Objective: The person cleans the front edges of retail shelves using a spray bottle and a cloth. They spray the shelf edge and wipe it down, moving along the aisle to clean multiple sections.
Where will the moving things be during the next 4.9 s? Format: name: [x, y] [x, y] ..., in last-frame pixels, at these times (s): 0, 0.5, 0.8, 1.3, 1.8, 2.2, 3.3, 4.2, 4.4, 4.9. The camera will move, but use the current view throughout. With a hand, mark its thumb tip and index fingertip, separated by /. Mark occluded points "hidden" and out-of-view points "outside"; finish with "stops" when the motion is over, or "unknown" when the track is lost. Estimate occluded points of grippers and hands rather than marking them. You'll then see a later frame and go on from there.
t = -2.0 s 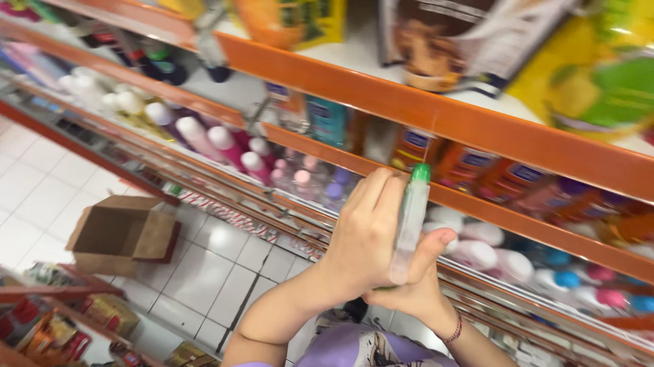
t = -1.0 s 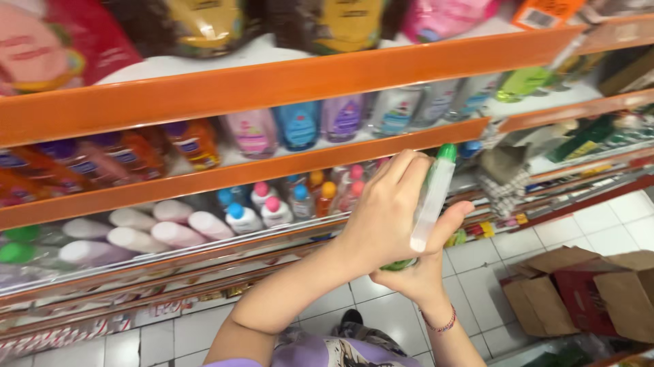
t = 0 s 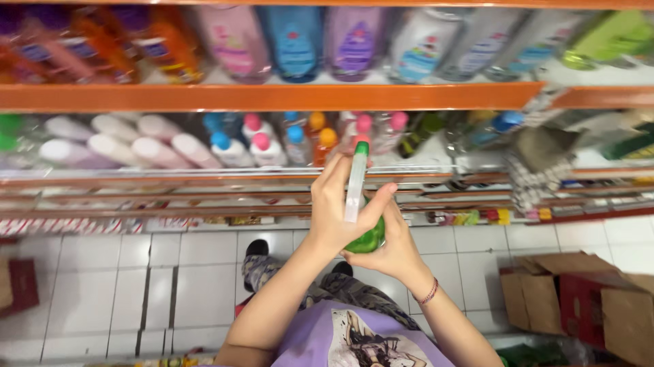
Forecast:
green spray bottle: [362, 219] [241, 239] [166, 262] [51, 303] [32, 311] [196, 303] outside hidden hidden hidden
left hand: [392, 188]/[368, 166] [239, 197]/[206, 186] [148, 223]/[114, 214] outside outside [192, 330]/[172, 266] outside outside unknown
right hand: [345, 253]/[367, 195] [254, 273]/[251, 205] [193, 292]/[179, 224] [105, 325]/[71, 258] [82, 338]/[53, 268] [216, 304]/[228, 268] outside outside outside outside

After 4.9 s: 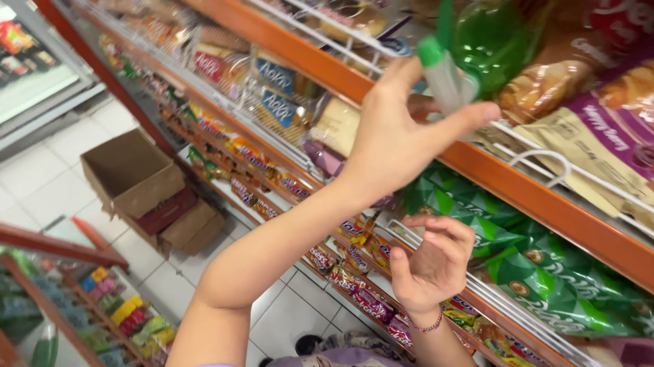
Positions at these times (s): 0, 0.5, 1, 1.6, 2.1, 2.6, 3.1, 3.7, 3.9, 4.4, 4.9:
olive green cloth: outside outside outside outside outside [174, 340] outside outside hidden hidden hidden
left hand: [489, 115]/[463, 77] [405, 253]/[385, 219] outside outside outside outside outside unknown
right hand: [395, 244]/[427, 232] [409, 246]/[421, 221] outside outside outside outside outside unknown

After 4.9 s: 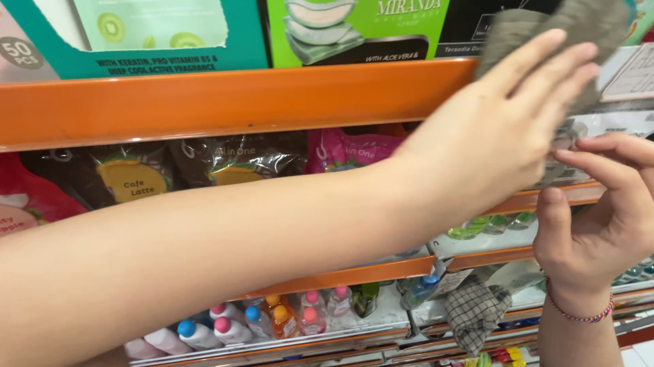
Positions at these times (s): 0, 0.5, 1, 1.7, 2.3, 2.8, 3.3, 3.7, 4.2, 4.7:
olive green cloth: [552, 56] [450, 62] [80, 119] outside outside outside outside outside [55, 158] [333, 152]
left hand: [510, 158]/[544, 104] [414, 148]/[455, 100] [33, 213]/[44, 129] outside outside outside outside outside outside [308, 202]/[322, 156]
right hand: [547, 176]/[564, 158] [482, 191]/[494, 149] [320, 206]/[291, 176] [39, 197]/outside [195, 136]/[192, 103] [221, 143]/[214, 118] [158, 167]/[140, 130] [206, 156]/[208, 123] [121, 204]/outside [446, 218]/[472, 185]

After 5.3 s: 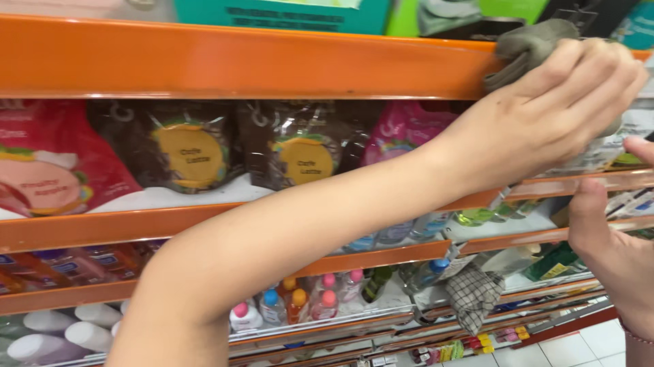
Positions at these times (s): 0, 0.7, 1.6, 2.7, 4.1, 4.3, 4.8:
olive green cloth: [547, 66] [448, 42] [351, 185] [344, 179] outside outside outside
left hand: [576, 93]/[622, 50] [427, 109]/[471, 58] [347, 219]/[367, 186] [341, 216]/[354, 173] outside outside outside
right hand: [581, 189]/[621, 153] [529, 154]/[556, 111] [409, 149]/[409, 114] [392, 212]/[394, 185] [104, 265]/[77, 239] [97, 242]/[65, 218] [111, 235]/[93, 215]

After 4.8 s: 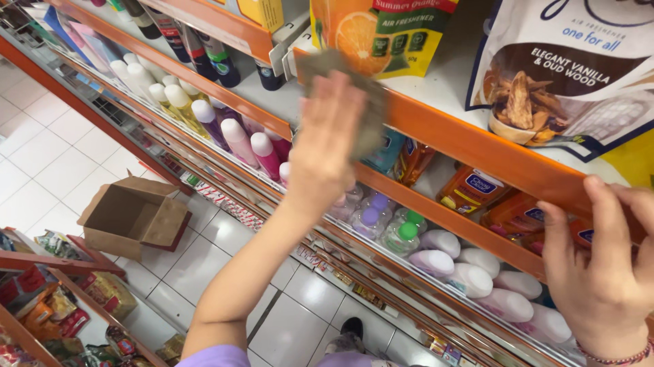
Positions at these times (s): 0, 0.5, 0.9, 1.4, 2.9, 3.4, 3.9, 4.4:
olive green cloth: [345, 102] [485, 159] [391, 149] [361, 127] outside outside outside outside
left hand: [341, 139]/[359, 86] [477, 182]/[514, 160] [419, 162]/[427, 124] [383, 143]/[386, 111] unknown
right hand: [562, 212]/[595, 194] [567, 226]/[583, 214] [548, 222]/[564, 224] [548, 222]/[571, 217] outside outside outside outside

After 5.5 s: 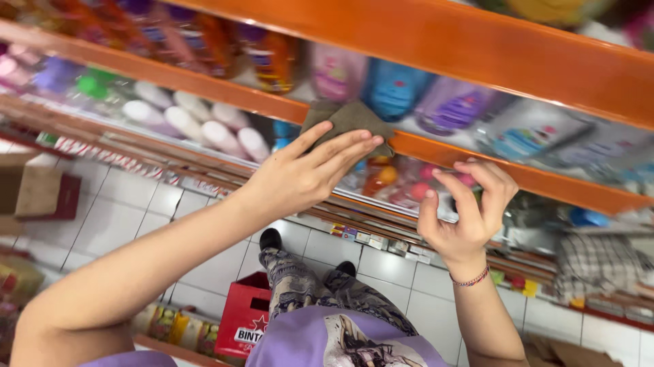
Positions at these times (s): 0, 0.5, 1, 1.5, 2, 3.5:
olive green cloth: [345, 131] [228, 116] [83, 94] outside [29, 105] [161, 125]
left hand: [328, 167]/[370, 140] [220, 157]/[245, 127] [85, 139]/[105, 101] outside [37, 145]/[25, 104] [172, 144]/[173, 102]
right hand: [434, 187]/[438, 175] [305, 187]/[303, 177] [183, 175]/[172, 163] [113, 147]/[92, 118] [119, 167]/[106, 141] [207, 170]/[202, 166]

